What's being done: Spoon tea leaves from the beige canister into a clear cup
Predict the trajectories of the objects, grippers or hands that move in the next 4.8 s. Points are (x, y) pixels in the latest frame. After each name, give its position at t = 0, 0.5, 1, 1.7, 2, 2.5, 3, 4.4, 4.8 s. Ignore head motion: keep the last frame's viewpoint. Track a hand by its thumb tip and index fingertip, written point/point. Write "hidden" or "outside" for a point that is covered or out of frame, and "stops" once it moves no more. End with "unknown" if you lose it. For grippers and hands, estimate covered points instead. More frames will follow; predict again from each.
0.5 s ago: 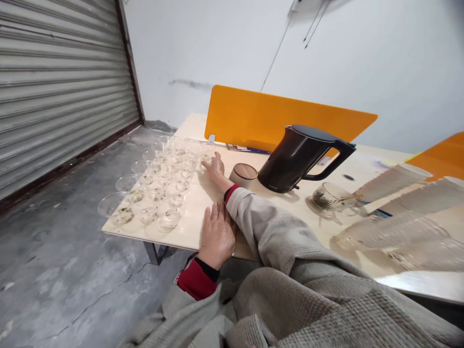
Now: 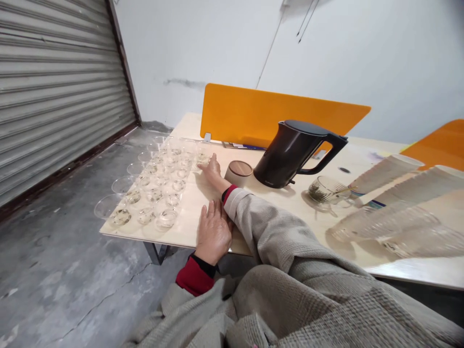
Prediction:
clear plastic cup: hidden hidden hidden (362, 215) (364, 216) (380, 218) (293, 204) (237, 202) (237, 202)

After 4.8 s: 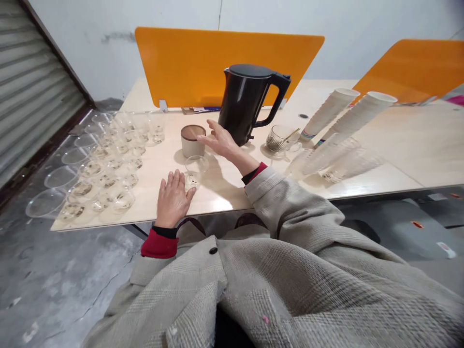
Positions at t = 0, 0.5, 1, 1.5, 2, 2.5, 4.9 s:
beige canister: (193, 144) (192, 144) (194, 142) (228, 131) (206, 193) (197, 198) (199, 192)
round wooden lid: (193, 132) (193, 133) (195, 132) (236, 115) (206, 179) (201, 185) (243, 172)
left hand: (192, 189)/(183, 174) (204, 182)/(179, 153) (201, 179)/(182, 154) (193, 195)/(171, 172) (210, 209)/(188, 182) (209, 203)/(184, 178) (210, 203)/(184, 178)
right hand: (194, 138)/(203, 120) (187, 148)/(196, 118) (188, 145)/(198, 120) (223, 135)/(241, 98) (198, 200)/(207, 161) (187, 203)/(202, 166) (311, 119)/(299, 124)

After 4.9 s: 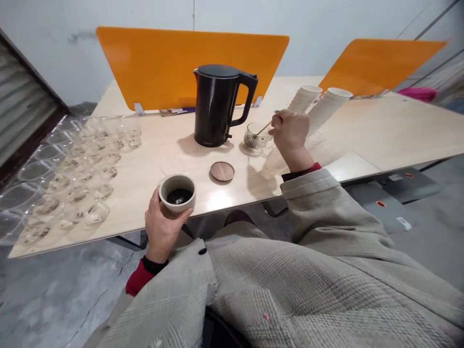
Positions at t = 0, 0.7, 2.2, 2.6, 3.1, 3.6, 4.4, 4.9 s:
long gold spoon: (265, 128) (199, 174) (197, 169) (196, 173) (197, 166) (185, 163) (185, 166) (185, 161)
right hand: (279, 117)/(270, 122) (221, 160)/(219, 164) (218, 146)/(220, 156) (213, 155)/(216, 163) (218, 145)/(219, 154) (201, 155)/(201, 160) (194, 165)/(191, 170) (197, 164)/(194, 168)

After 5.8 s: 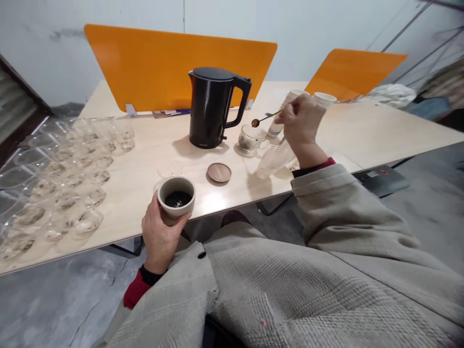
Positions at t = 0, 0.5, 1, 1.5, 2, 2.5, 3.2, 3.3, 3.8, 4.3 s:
beige canister: (176, 200) (176, 199) (176, 199) (178, 200) (188, 204) (189, 205) (186, 208) (185, 207) (187, 208) (204, 173)
round wooden lid: (219, 173) (219, 173) (219, 173) (219, 173) (217, 173) (186, 193) (184, 198) (185, 197) (186, 199) (209, 161)
long gold spoon: (270, 116) (255, 135) stops
left hand: (187, 212)/(158, 189) (187, 211)/(159, 189) (187, 211)/(160, 188) (189, 212)/(158, 189) (200, 216)/(168, 195) (204, 213)/(175, 194) (199, 212)/(173, 194) (199, 212)/(173, 194) (200, 211)/(171, 192) (172, 210)/(156, 195)
right hand: (286, 106)/(283, 110) (262, 123)/(258, 127) (262, 127)/(257, 128) (231, 153)/(233, 146) (215, 180)/(217, 163) (189, 214)/(178, 177) (178, 227)/(174, 184) (177, 224)/(173, 185) (183, 227)/(173, 177) (201, 179)/(198, 146)

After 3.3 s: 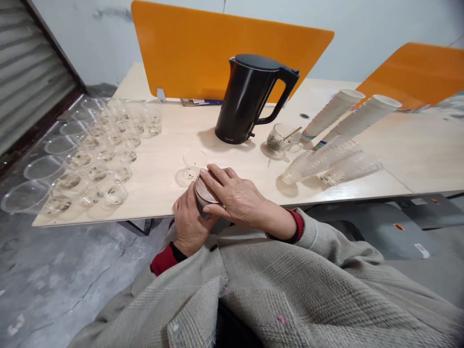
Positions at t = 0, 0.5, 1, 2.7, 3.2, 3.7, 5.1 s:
beige canister: (204, 198) (207, 200) (232, 167) (193, 134) stops
round wooden lid: (210, 188) (212, 189) (242, 155) (193, 121) stops
black electric kettle: (245, 100) (245, 100) (245, 100) hidden (241, 104) (255, 128) (265, 172)
left hand: (217, 205)/(194, 183) (219, 204)/(193, 181) (192, 199)/(178, 181) (183, 190)/(175, 178) (185, 190)/(183, 175) (193, 191)/(188, 179) (254, 204)/(245, 185)
right hand: (197, 213)/(197, 174) (204, 217)/(200, 166) (227, 172)/(229, 138) unknown

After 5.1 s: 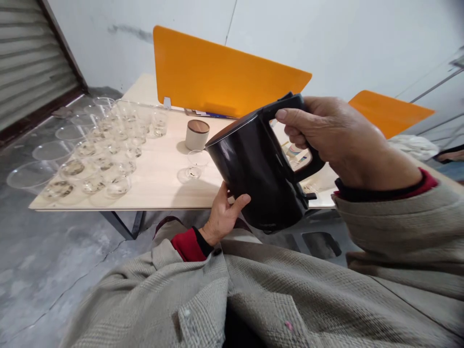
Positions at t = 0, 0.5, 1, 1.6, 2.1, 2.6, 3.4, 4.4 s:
black electric kettle: (260, 172) (255, 171) (252, 170) (250, 170) (250, 170) (250, 168) (250, 168) (244, 120)
left hand: (252, 194)/(243, 183) (246, 191)/(241, 182) (244, 190)/(239, 183) (242, 191)/(239, 181) (243, 192)/(240, 181) (243, 190)/(240, 181) (245, 192)/(239, 181) (179, 169)/(179, 166)
right hand: (278, 117)/(290, 126) (265, 118)/(277, 128) unknown

